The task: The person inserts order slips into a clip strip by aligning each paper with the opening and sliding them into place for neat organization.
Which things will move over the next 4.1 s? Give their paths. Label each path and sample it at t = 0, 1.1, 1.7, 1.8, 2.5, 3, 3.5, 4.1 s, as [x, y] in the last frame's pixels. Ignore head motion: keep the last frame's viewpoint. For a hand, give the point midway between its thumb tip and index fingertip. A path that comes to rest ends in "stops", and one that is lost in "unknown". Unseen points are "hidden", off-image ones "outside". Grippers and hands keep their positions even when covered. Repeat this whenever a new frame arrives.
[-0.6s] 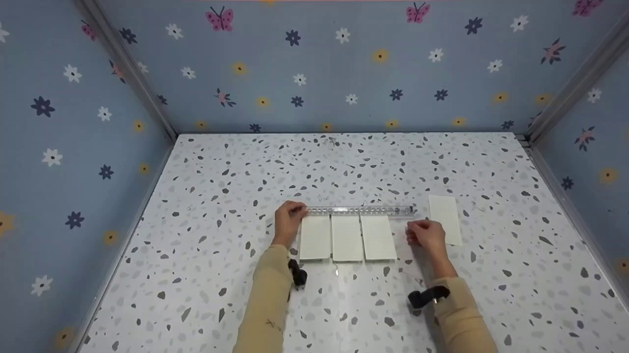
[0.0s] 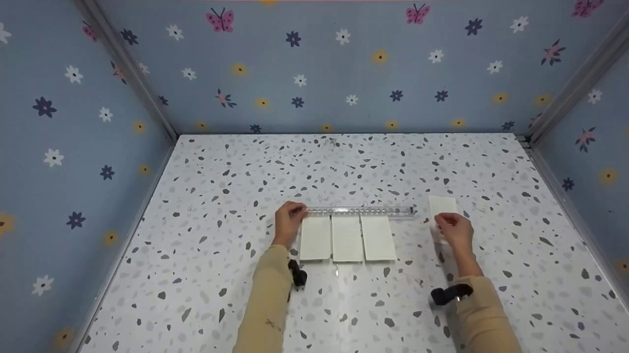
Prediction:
right hand: [431, 211] [447, 206] stops

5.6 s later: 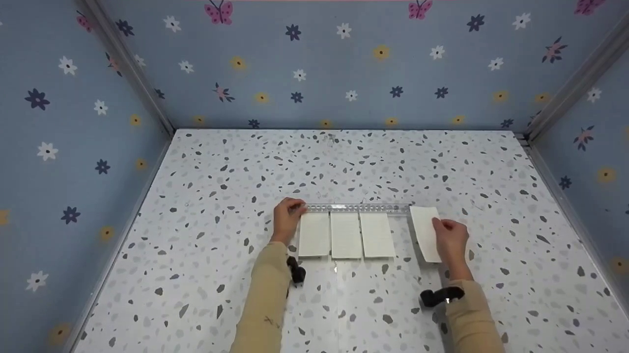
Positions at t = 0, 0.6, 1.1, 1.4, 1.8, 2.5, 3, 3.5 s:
cream paper order slip: [428, 234] [421, 238] [415, 239] [410, 237] [407, 235] stops
right hand: [429, 215] [423, 219] [419, 219] [414, 219] [411, 217] stops

